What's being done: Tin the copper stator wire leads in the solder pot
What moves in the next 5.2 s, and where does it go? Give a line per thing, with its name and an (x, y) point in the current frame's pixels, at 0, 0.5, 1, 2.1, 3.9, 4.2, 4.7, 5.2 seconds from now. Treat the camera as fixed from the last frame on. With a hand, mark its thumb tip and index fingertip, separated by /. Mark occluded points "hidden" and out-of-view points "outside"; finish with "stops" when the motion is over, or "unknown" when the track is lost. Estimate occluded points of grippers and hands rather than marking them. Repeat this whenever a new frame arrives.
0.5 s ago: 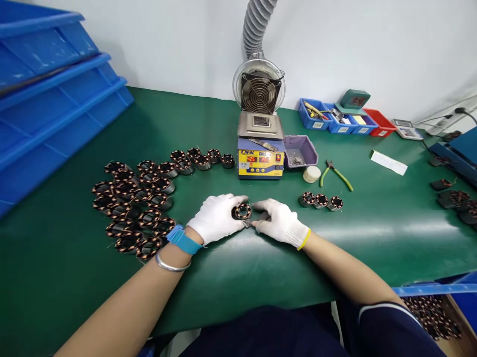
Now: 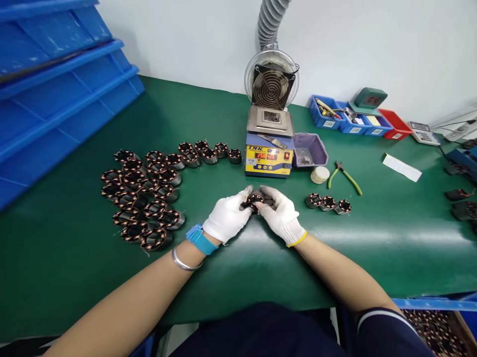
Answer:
copper-wound stator: (254, 201) (258, 198) (259, 198) (274, 96) (279, 141) (290, 108) (286, 112) (285, 111)
left hand: (249, 206)/(253, 191) (233, 194)/(227, 206) (235, 190)/(229, 202) (247, 194)/(248, 197) (255, 201)/(247, 179) (255, 201)/(249, 181) stops
right hand: (257, 204)/(259, 186) (258, 202)/(262, 186) (259, 201)/(263, 186) (273, 104)/(275, 93) (277, 149)/(277, 136) (287, 113)/(289, 103) stops

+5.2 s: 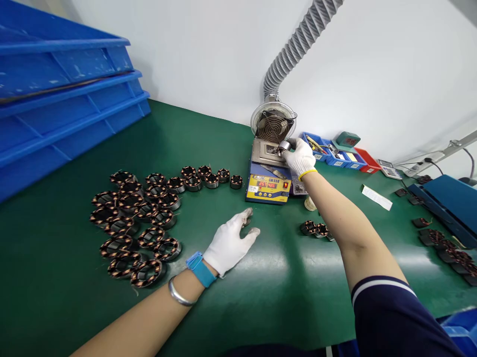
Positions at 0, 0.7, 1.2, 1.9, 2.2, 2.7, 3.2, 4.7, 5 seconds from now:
copper-wound stator: (285, 148) (351, 218) (345, 240) stops
copper-wound stator: (167, 249) (167, 249) (167, 249) (230, 234) (260, 235) (263, 230) (267, 227) (270, 225) (272, 224)
left hand: (256, 229)/(252, 210) (262, 242)/(255, 222) (192, 273)/(179, 243) (237, 235)/(232, 233) (265, 238)/(266, 224) (263, 239)/(262, 237) (256, 222)/(253, 228) (249, 222)/(247, 227) (263, 234)/(258, 243)
right hand: (285, 152)/(287, 142) (353, 219)/(346, 212) (348, 233)/(346, 219) (262, 251)/(258, 237) (266, 235)/(262, 222) (268, 237)/(270, 217) (271, 231)/(272, 216) (274, 233)/(275, 214) (276, 230)/(279, 212)

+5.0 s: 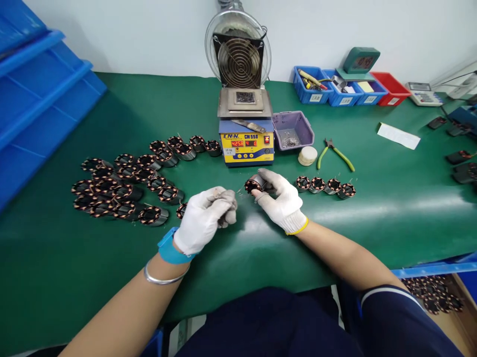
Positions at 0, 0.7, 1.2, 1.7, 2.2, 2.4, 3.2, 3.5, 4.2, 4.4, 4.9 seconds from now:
copper-wound stator: (254, 185) (242, 65) (242, 74) (227, 144) (229, 190) (243, 155) (254, 85) (256, 79) (363, 145) (388, 182) (373, 186)
left hand: (235, 197)/(232, 207) (249, 202)/(251, 205) (249, 203)/(253, 204) (235, 188)/(228, 171) (232, 196)/(229, 172) (238, 194)/(229, 172) (247, 197)/(239, 175) (247, 197)/(239, 175) (249, 208)/(240, 183) (243, 219)/(235, 194) (206, 224)/(197, 215)
right hand: (254, 191)/(257, 171) (245, 81)/(245, 66) (249, 83)/(243, 74) (222, 142)/(231, 122) (221, 188)/(237, 192) (237, 154)/(238, 145) (252, 87)/(259, 83) (253, 81)/(259, 78) (357, 144)/(351, 142) (378, 180)/(373, 178) (339, 181)/(343, 166)

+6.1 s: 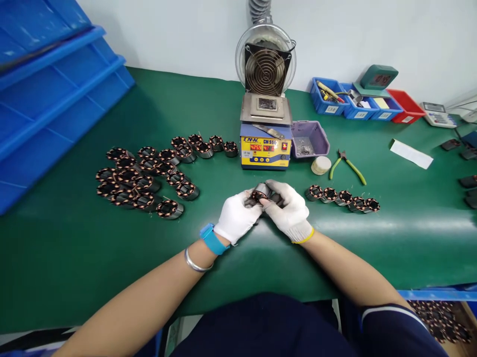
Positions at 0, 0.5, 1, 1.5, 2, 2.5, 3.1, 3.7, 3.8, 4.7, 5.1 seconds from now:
copper-wound stator: (259, 194) (267, 189) (266, 190) (271, 185) (273, 76) (267, 81) (250, 143) (244, 178) (253, 153) (272, 86) (272, 86)
left hand: (263, 203)/(263, 195) (239, 196)/(235, 209) (241, 193)/(235, 206) (239, 194)/(237, 201) (264, 207)/(262, 209) (266, 208)/(263, 209) (252, 188)/(242, 170) (248, 191)/(240, 170) (252, 191)/(241, 170) (256, 193)/(250, 174) (257, 194)/(251, 175)
right hand: (263, 200)/(266, 183) (268, 193)/(271, 179) (267, 194)/(272, 179) (272, 190)/(278, 174) (272, 87)/(276, 69) (268, 95)/(267, 82) (246, 140)/(253, 124) (243, 168)/(253, 165) (249, 154)/(255, 146) (267, 94)/(273, 85) (267, 95)/(273, 85)

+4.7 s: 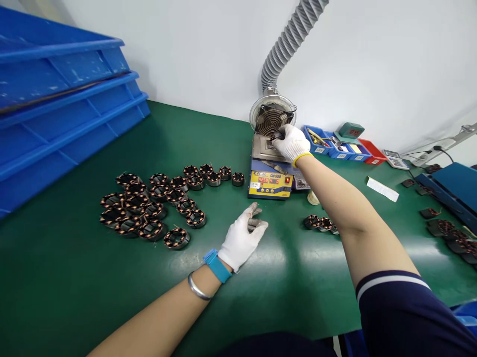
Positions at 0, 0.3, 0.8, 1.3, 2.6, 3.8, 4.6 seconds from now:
copper-wound stator: (279, 135) (280, 135) (328, 171) (370, 241) stops
copper-wound stator: (177, 238) (177, 238) (177, 238) (213, 220) (249, 225) (264, 222) (288, 170)
left hand: (265, 222)/(257, 204) (265, 223)/(258, 204) (257, 223)/(246, 215) (234, 223)/(215, 226) (253, 230)/(249, 214) (255, 228)/(250, 232) (259, 232)/(259, 234)
right hand: (275, 140)/(279, 133) (275, 140)/(279, 133) (331, 170)/(328, 166) (375, 241)/(369, 238) (258, 233)/(260, 215) (266, 229)/(268, 212) (282, 176)/(284, 161)

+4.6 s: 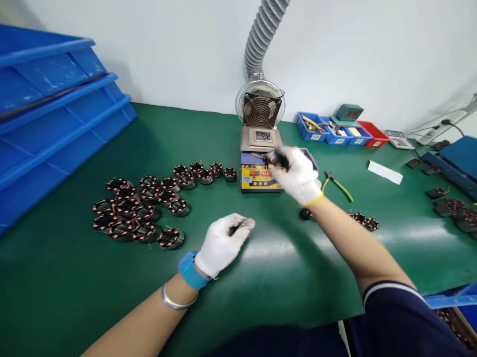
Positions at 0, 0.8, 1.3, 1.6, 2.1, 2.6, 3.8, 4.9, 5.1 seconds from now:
copper-wound stator: (276, 160) (259, 118) (241, 153) (219, 206) (256, 145) (270, 124) hidden (384, 233) (384, 233)
copper-wound stator: (179, 207) (179, 207) (179, 207) (179, 207) (179, 207) (197, 205) (237, 205) (243, 215) (247, 220)
left hand: (250, 226)/(251, 228) (254, 222)/(255, 224) (246, 209)/(240, 197) (233, 212)/(230, 195) (239, 208)/(226, 188) (237, 210)/(227, 191) (242, 211)/(233, 194) (254, 220)/(247, 203) (252, 226)/(250, 204)
right hand: (271, 168)/(273, 151) (261, 125)/(262, 121) (249, 158)/(251, 144) (230, 205)/(231, 204) (262, 147)/(266, 139) (269, 128)/(272, 122) unknown

